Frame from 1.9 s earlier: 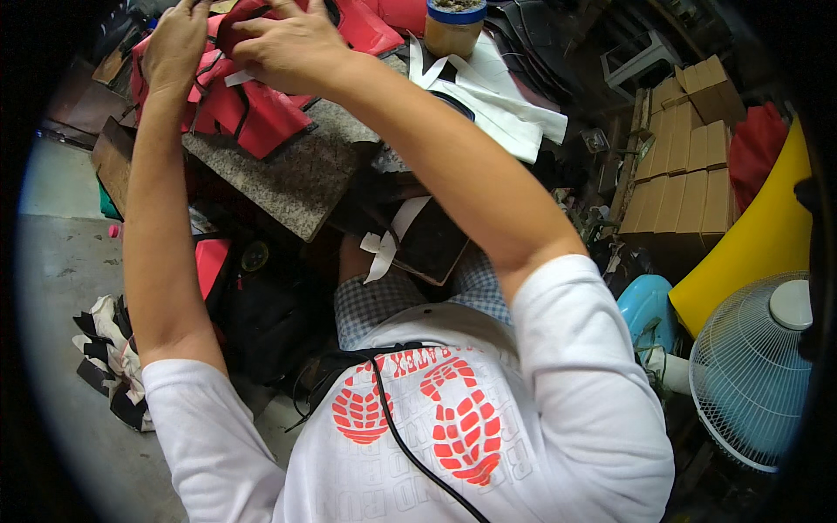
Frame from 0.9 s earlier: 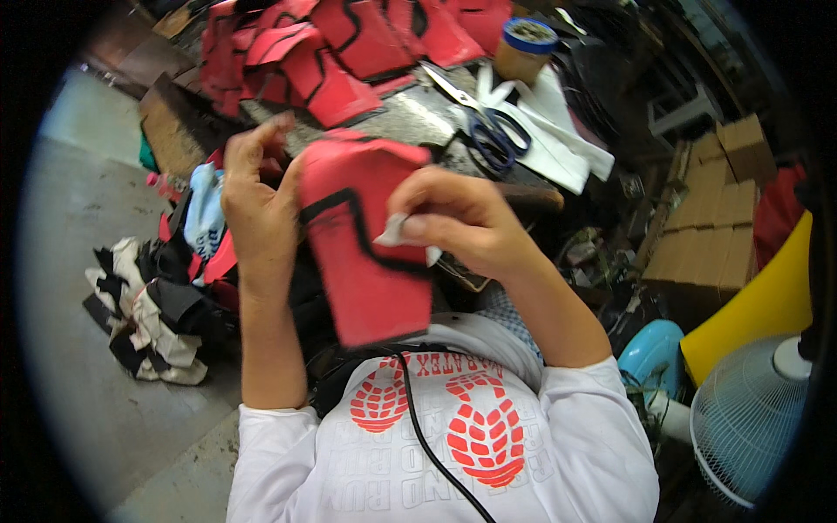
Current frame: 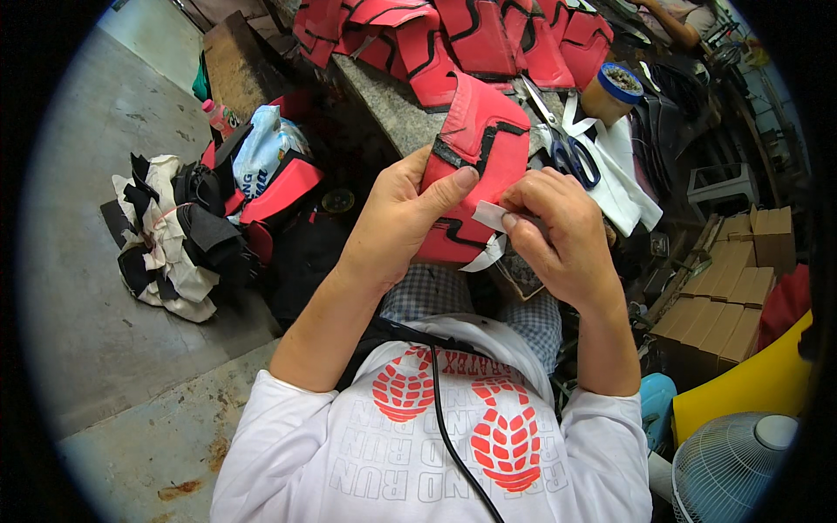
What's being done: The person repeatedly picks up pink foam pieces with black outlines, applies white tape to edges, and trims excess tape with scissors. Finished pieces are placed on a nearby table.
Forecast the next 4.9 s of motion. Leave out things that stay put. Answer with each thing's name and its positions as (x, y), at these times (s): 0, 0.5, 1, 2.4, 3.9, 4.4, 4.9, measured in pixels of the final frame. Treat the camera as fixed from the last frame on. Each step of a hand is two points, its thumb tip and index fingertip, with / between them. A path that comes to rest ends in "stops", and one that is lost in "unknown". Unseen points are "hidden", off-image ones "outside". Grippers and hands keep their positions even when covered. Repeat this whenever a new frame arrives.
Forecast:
pink foam piece with black outline: (473, 177) (462, 153) (496, 187) (460, 178) (444, 166) (454, 143) (510, 176)
white tape strip: (492, 216) (498, 209) (511, 230) (465, 158) (477, 151) (478, 114) (548, 156)
hammer with wooden handle: (552, 197) (552, 197) (552, 197) (504, 159) (605, 226) stops
blue-handled scissors: (560, 139) (560, 139) (560, 139) (560, 139) (560, 139) (590, 158) (588, 207)
left hand: (479, 180)/(479, 154) (486, 207)/(464, 145) (507, 237)/(496, 163) (442, 132)/(436, 106) (434, 130)/(426, 112) (429, 111)/(417, 101) (500, 140)/(485, 133)
right hand: (513, 223)/(514, 210) (509, 218)/(524, 214) (509, 242)/(490, 210) (535, 188)/(536, 150) (577, 217)/(579, 193) (586, 185)/(587, 167) (564, 274)/(571, 253)

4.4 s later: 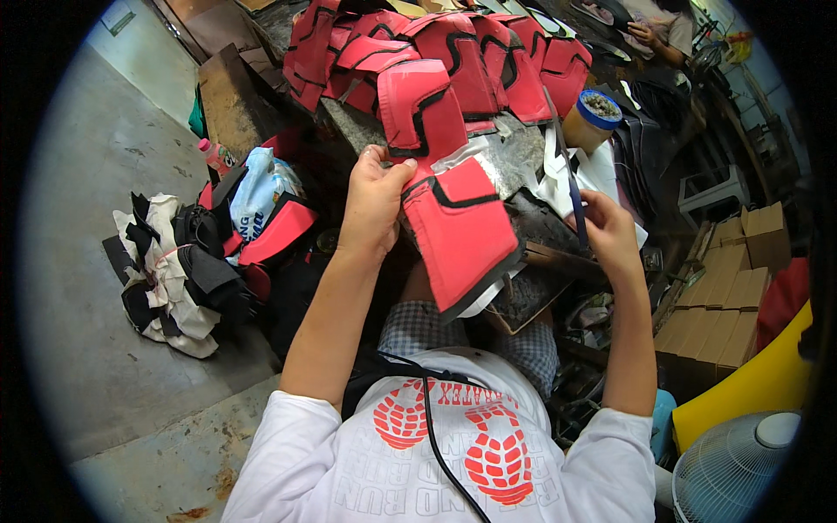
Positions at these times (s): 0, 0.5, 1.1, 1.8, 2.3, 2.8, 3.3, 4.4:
pink foam piece with black outline: (442, 180) (502, 210) (458, 187) (476, 261) (481, 264) (483, 263) (457, 221) (631, 152)
white tape strip: (460, 157) (529, 194) (477, 171) (513, 258) (511, 263) (507, 261) (499, 220) hidden
blue-handled scissors: (572, 190) (572, 239) (566, 313) (583, 249) (582, 287) (586, 281) (574, 190) (576, 196)
left hand: (413, 157)/(402, 147) (481, 183)/(467, 176) (432, 167)/(416, 158) (472, 236)/(466, 220) (472, 237)/(467, 221) (466, 234)/(459, 224) (474, 219)/(473, 207) (438, 196)/(437, 181)
right hand: (569, 217)/(570, 198) (549, 306)/(556, 285) (546, 356)/(577, 316) (565, 288)/(604, 259) (616, 324)/(552, 320) (609, 292)/(564, 313) (561, 219)/(571, 195) (627, 110)/(656, 87)

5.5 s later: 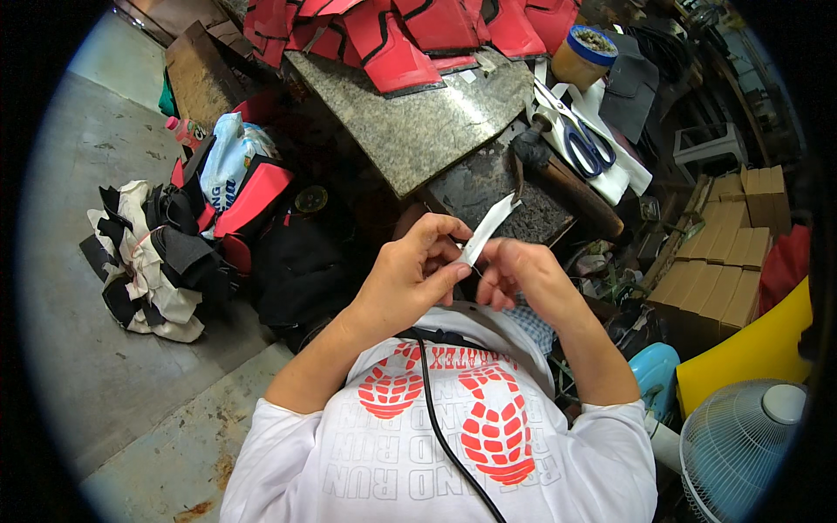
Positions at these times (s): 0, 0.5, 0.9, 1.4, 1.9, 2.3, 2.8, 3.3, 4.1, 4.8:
long white tape strip: (487, 230) (458, 221) (469, 248) (457, 212) (470, 228) (458, 239) (466, 250) (465, 254) (458, 271) (455, 258)
left hand: (462, 268)/(462, 235) (442, 301)/(442, 267) (434, 231)/(431, 191) (422, 202)/(426, 193) (445, 227)/(443, 220) (459, 252)/(458, 246) (456, 251)/(455, 247) (452, 251)/(451, 245) (447, 257)/(448, 255) (452, 269)/(446, 265)
right hand: (496, 247)/(477, 270) (482, 223)/(458, 232) (474, 242)/(466, 250) (478, 230)/(479, 217) (468, 248)/(478, 214) (472, 236)/(471, 222) (470, 254)/(478, 237) (500, 224)/(506, 210) (465, 252)/(463, 235) (460, 244)/(457, 230)

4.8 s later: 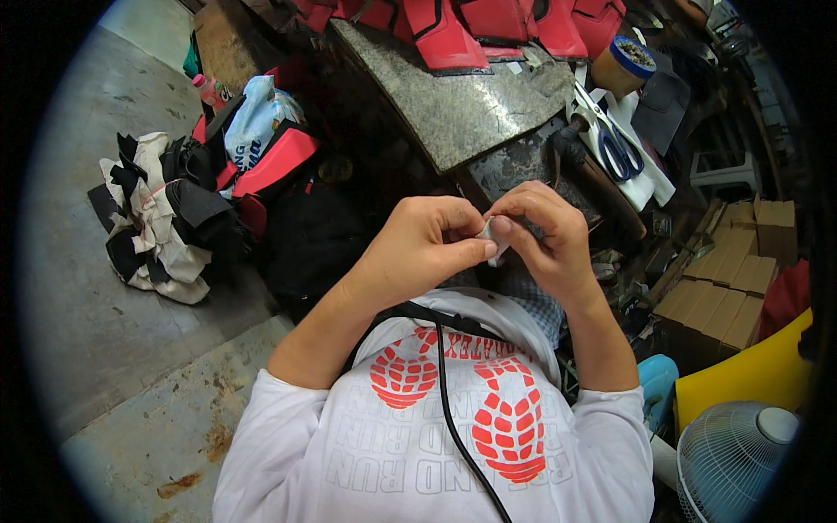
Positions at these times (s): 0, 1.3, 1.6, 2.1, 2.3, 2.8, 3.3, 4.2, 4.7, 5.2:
pink foam piece with black outline: hidden outside outside (520, 9) (515, 39) (492, 145) (499, 143) (497, 166) (556, 188) (494, 140)
long white tape strip: (492, 238) (587, 210) (552, 123) (415, 12) outside (582, 153) (528, 175) (520, 195) (530, 253) (537, 149)
left hand: (488, 248)/(482, 244) outside outside outside unknown
right hand: (498, 224)/(496, 211) (594, 213)/(588, 205) (566, 129)/(565, 115) (432, 7)/outside outside (580, 150)/(577, 141) (549, 179)/(540, 181) (535, 191)/(536, 196) (534, 257)/(529, 223) (586, 171)/(601, 168)

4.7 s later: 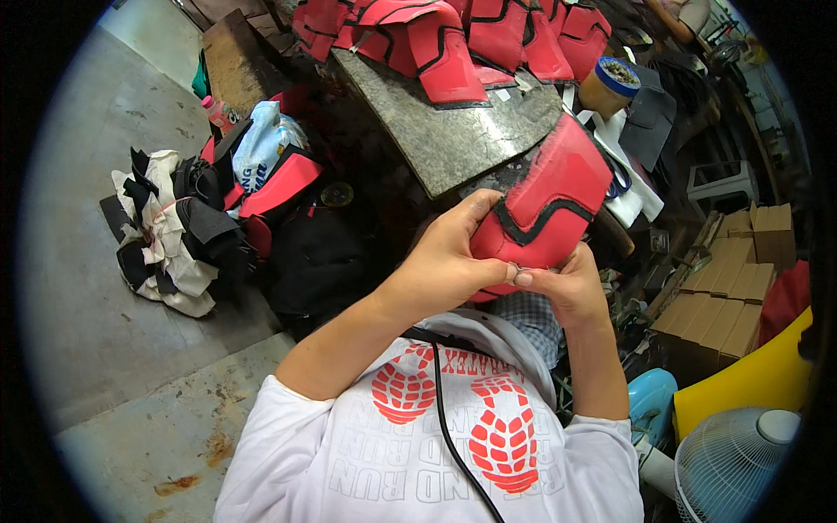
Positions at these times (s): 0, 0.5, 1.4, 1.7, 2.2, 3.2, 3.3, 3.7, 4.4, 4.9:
pink foam piece with black outline: (539, 209) (483, 167) (467, 164) (464, 169) (458, 159) (457, 136) (455, 137) (486, 159) (496, 175) (474, 215)
long white tape strip: (515, 272) (524, 173) (484, 160) (474, 164) (500, 160) (498, 117) (493, 114) (515, 141) (519, 154) hidden
hammer with wooden handle: (609, 230) (609, 230) (510, 143) (498, 151) (539, 131) (568, 208) stops
blue-handled scissors: (612, 177) (612, 177) (612, 177) (612, 177) (609, 172) (605, 165) (613, 172) (567, 269) (561, 301) (541, 231)
left hand: (518, 269)/(516, 202) (460, 156)/(451, 112) (444, 134)/(435, 109) (444, 132)/(442, 111) (434, 124)/(429, 100) (431, 115)/(421, 100) (428, 116)/(418, 101) (458, 133)/(441, 117) (469, 152)/(452, 141) (456, 192)/(450, 178)
right hand: (519, 275)/(515, 243) (572, 192)/(588, 189) (532, 175)/(540, 142) (517, 179)/(524, 149) (550, 174)/(565, 143) (612, 182)/(609, 178) (616, 197)/(604, 194) (547, 260)/(538, 254) (543, 260)/(529, 243) (539, 245)/(528, 249)

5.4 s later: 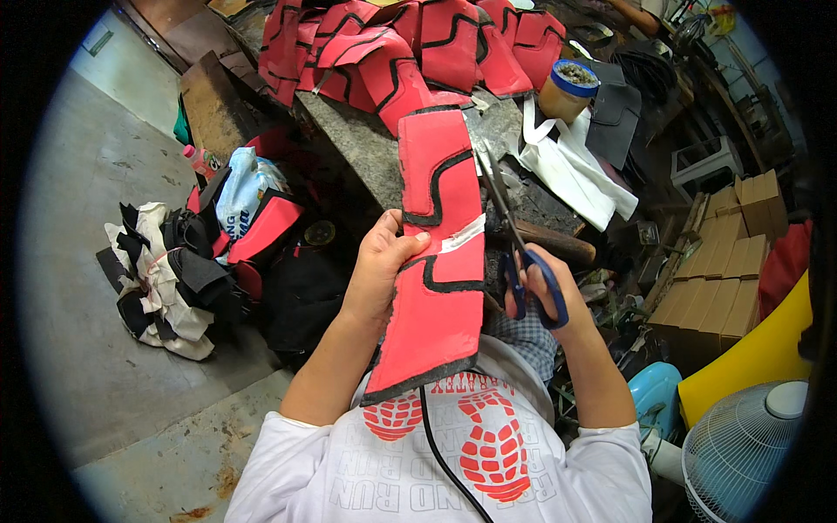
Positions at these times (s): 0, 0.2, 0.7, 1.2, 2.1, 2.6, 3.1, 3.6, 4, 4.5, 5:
pink foam piece with black outline: (439, 248) (444, 252) (450, 226) (590, 200) (612, 119) stops
pink foam piece with black outline: hidden hidden (399, 71) (399, 71) (399, 71) (401, 92) (444, 115) (404, 151) (365, 163) (366, 159) (426, 176)
long white tape strip: hidden hidden hidden (476, 173) (476, 173) (497, 167) (524, 141) (497, 180) (439, 213) (441, 226) (455, 241)
blue-handled scissors: (517, 248) (557, 211) (554, 157) stops
left hand: (426, 234)/(423, 222) (427, 234)/(427, 220) (433, 198)/(438, 187) (548, 241)/(551, 273) (369, 78)/(352, 54) (382, 67)/(392, 46) (429, 111)/(436, 76) (421, 117)/(417, 101) (393, 141)/(388, 110) (437, 230)/(377, 129) (452, 240)/(420, 152)
right hand: (522, 261)/(509, 271) (547, 219)/(560, 226) (552, 199)/(529, 194) (635, 153)/(611, 152) (508, 150)/(501, 136) (490, 179)/(500, 167) (542, 144)/(536, 143) (520, 193)/(518, 180) (466, 210)/(471, 204) (459, 230)/(468, 215) (473, 243)/(462, 209)

